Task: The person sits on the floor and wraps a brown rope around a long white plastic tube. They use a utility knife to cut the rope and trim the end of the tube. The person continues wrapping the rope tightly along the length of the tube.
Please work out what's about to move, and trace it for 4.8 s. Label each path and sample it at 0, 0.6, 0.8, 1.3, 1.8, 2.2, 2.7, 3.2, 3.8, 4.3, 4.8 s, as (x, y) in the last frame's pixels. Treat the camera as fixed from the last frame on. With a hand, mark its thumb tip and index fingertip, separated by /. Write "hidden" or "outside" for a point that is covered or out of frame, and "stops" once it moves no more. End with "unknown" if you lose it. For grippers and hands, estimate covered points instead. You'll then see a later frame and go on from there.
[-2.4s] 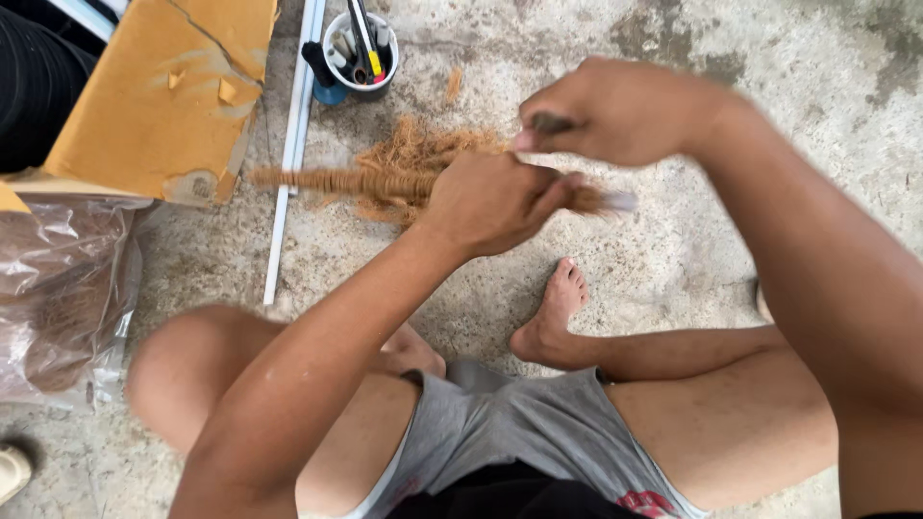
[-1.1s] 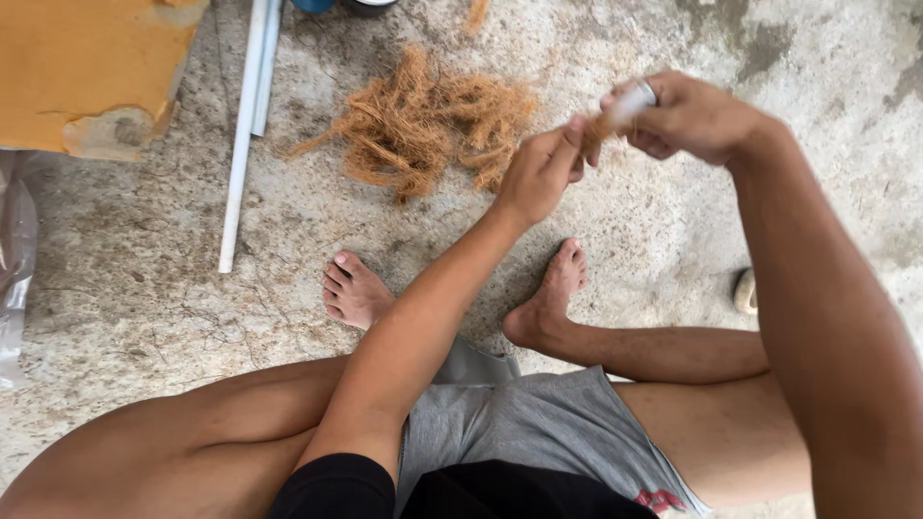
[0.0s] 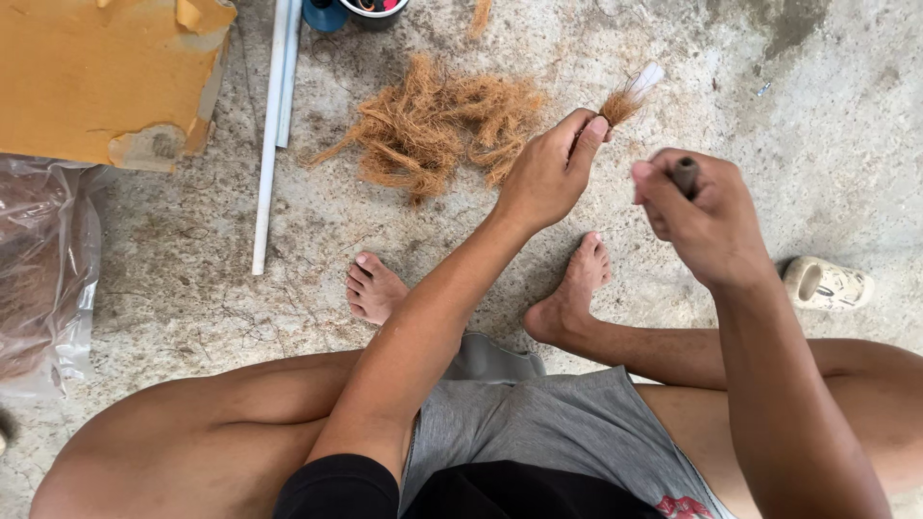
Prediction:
white tube wrapped in brown coir: (570, 156) (566, 224) (587, 215) (504, 229) (568, 176) (534, 235) (483, 198) (494, 176) (503, 185) (502, 186) (493, 189)
small dark thread spool: (685, 174) (718, 163) (710, 156) (613, 165) (664, 169) (603, 175) (606, 159) (610, 143) (550, 86) (553, 118) (571, 118)
left hand: (603, 123)/(602, 134) (617, 137)/(636, 175) (632, 153)/(640, 199) (623, 217)/(607, 221) (585, 132)/(606, 169) (615, 220)/(588, 246) (552, 144)/(545, 138) (538, 124)/(548, 118) (552, 145)/(552, 147) (535, 137)/(535, 137) (535, 131)/(536, 133)
right hand: (640, 170)/(651, 209) (684, 158)/(692, 184) (675, 160)/(690, 178) (617, 190)/(653, 192) (632, 167)/(635, 193) (581, 188)/(611, 206) (543, 163)/(544, 148) (599, 143)/(592, 149) (528, 103)/(542, 122) (561, 120)/(553, 122) (579, 126)/(567, 93)

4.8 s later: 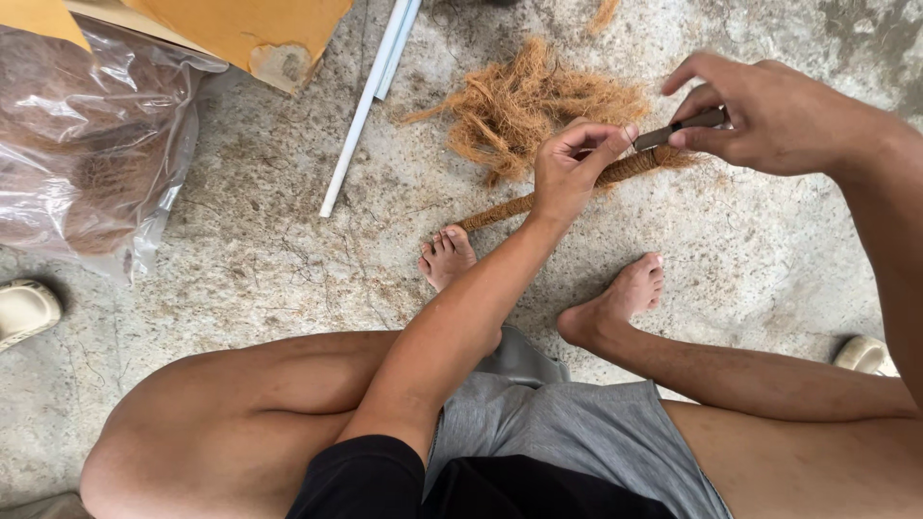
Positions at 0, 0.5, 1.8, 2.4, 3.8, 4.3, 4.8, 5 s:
white tube wrapped in brown coir: (570, 187) (585, 172) (598, 161) (576, 160) (569, 222) (562, 216) (557, 211) (555, 202)
small dark thread spool: (671, 133) (675, 117) hidden hidden (422, 325) (431, 281) (434, 267) (440, 255)
left hand: (628, 139)/(627, 141) (619, 132)/(621, 133) (634, 125)/(640, 125) (566, 114)/(559, 136) (474, 223)/(452, 194) unknown
right hand: (678, 142)/(672, 107) (675, 131)/(680, 110) (653, 122)/(659, 106) (659, 116)/(661, 109) (654, 247)/(634, 220) unknown

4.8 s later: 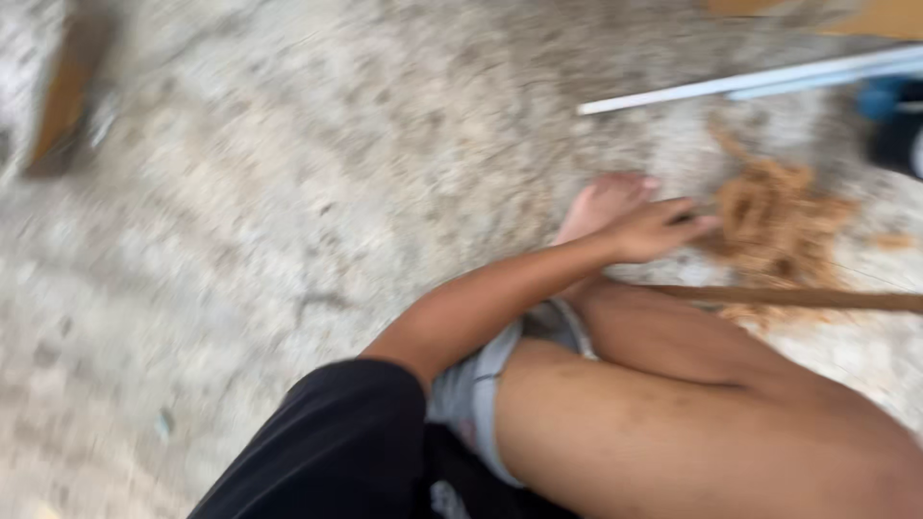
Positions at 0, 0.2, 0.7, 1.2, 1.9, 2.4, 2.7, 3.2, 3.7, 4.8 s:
white tube wrapped in brown coir: (793, 298) (754, 291) (650, 264) (650, 264) (649, 239) (713, 244) (691, 259) (699, 258) (809, 232) outside
small dark thread spool: (681, 219) (677, 218) (669, 214) (698, 185) (691, 200) stops
left hand: (714, 225)/(697, 205) (678, 231)/(667, 218) (675, 222)/(667, 214) (702, 197)/(708, 174) (728, 215)/(713, 221) (814, 229)/(784, 234) (789, 258)/(726, 234) (789, 257)/(769, 239) outside outside
right hand: (905, 229)/(888, 218) (910, 278)/(891, 270) (779, 272)/(784, 250) (781, 330)/(781, 316) outside unknown

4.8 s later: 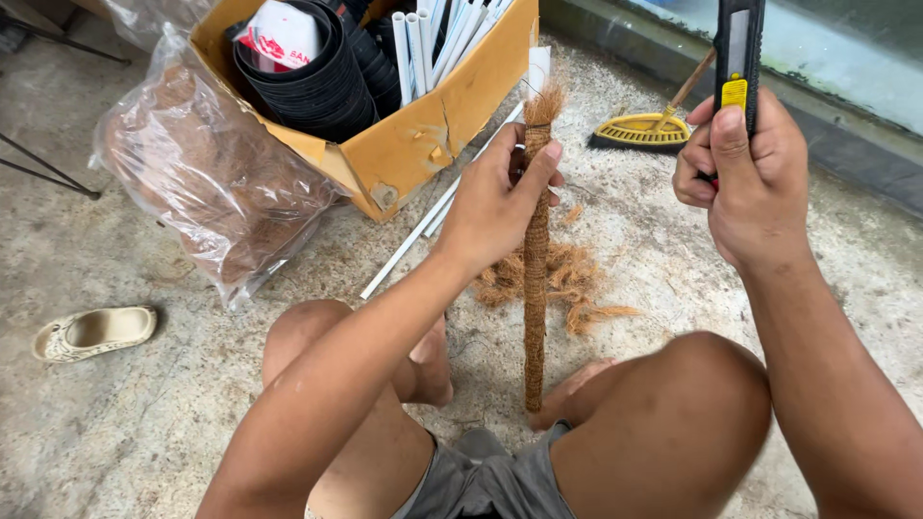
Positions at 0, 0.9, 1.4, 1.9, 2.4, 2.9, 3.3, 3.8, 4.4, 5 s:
white tube wrapped in brown coir: (537, 238) (565, 197) (567, 195) (560, 222) (561, 213) (558, 220) (558, 203) (550, 205) (556, 210) (556, 194)
black and yellow utility knife: (737, 72) (686, 155) (675, 112) (690, 121) (675, 148) (646, 149) (637, 154) (631, 152) (650, 174) (635, 161)
left hand: (557, 147)/(549, 153) (602, 113)/(618, 140) (595, 118)/(609, 144) (607, 126)/(621, 151) (599, 122)/(617, 148) (599, 129)/(617, 156) (607, 135)/(600, 156) (608, 141)/(594, 165) (600, 140)/(600, 166) (610, 141)/(598, 163)
right hand: (728, 106)/(701, 118) (695, 158)/(667, 166) (680, 125)/(654, 137) (679, 140)/(672, 132) (664, 172)/(667, 159) (652, 151)/(650, 140) (643, 164)/(646, 139) (636, 163)/(643, 133) (659, 172)/(640, 171) (643, 166)/(646, 146)

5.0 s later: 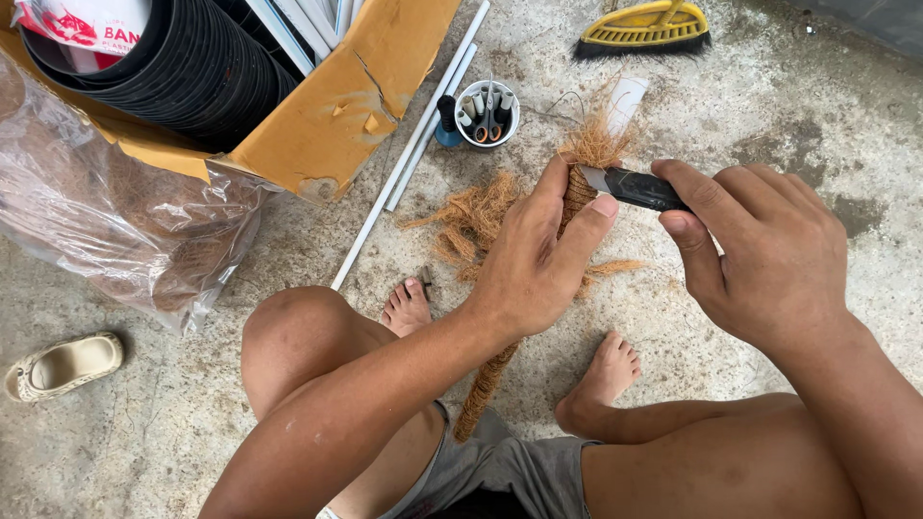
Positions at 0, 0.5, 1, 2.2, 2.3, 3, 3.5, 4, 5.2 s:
white tube wrapped in brown coir: (537, 274) (534, 275) (529, 279) (543, 264) (540, 266) (540, 271) (559, 262) (554, 273) (557, 266)
black and yellow utility knife: (649, 192) (645, 191) (641, 181) (648, 182) (649, 186) (674, 194) (671, 195) (665, 186) (671, 183)
left hand: (610, 192)/(594, 193) (614, 194)/(591, 204) (607, 184)/(590, 196) (609, 204)/(587, 179) (612, 198)/(591, 185) (628, 182)/(610, 193) (626, 188)/(613, 186) (649, 195)/(615, 185) (597, 167)/(613, 178)
right hand: (661, 207)/(666, 168) (659, 210)/(666, 170) (652, 206)/(664, 169) (659, 202)/(669, 162) (660, 204)/(672, 163) (675, 205)/(676, 199) (678, 206)/(680, 169) (671, 205)/(678, 161) (680, 202)/(691, 162)

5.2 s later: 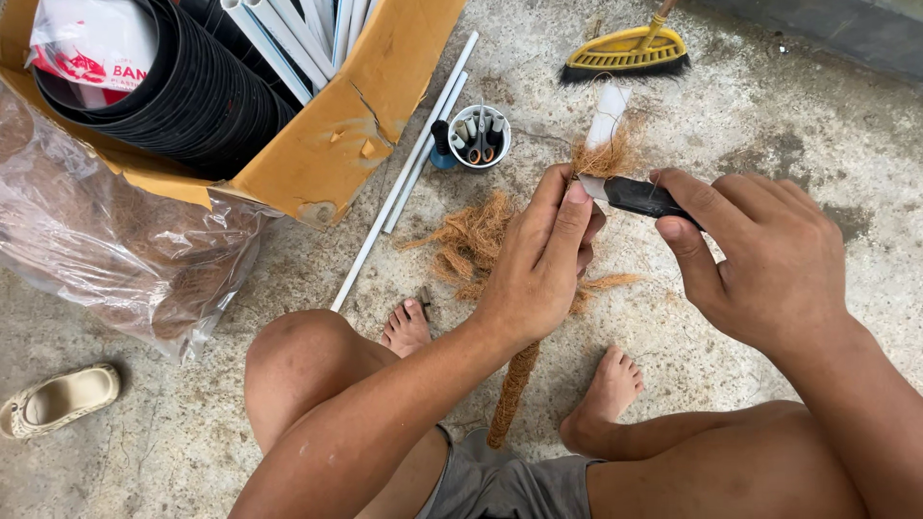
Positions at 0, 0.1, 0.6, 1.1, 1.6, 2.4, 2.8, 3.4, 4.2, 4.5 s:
white tube wrapped in brown coir: (548, 281) (546, 283) (538, 283) (551, 274) (538, 275) (542, 291) (534, 288) (532, 291) (537, 301) (529, 291)
black and yellow utility knife: (650, 200) (652, 202) (645, 205) (652, 209) (642, 202) (653, 212) (647, 206) (633, 212) (638, 207) (627, 198)
left hand: (581, 187)/(597, 197) (588, 194)/(594, 190) (606, 198)/(592, 193) (586, 194)/(596, 207) (600, 209)/(578, 183) (589, 196)/(588, 198) (597, 206)/(579, 186) (595, 204)/(580, 197) (574, 199)/(593, 208) (591, 208)/(568, 188)
right hand: (660, 218)/(668, 181) (662, 219)/(671, 181) (653, 219)/(651, 209) (660, 220)/(662, 187) (650, 217)/(659, 179) (668, 221)/(660, 195) (657, 226)/(669, 184) (648, 216)/(644, 245) (647, 226)/(656, 192) (640, 215)/(657, 180)

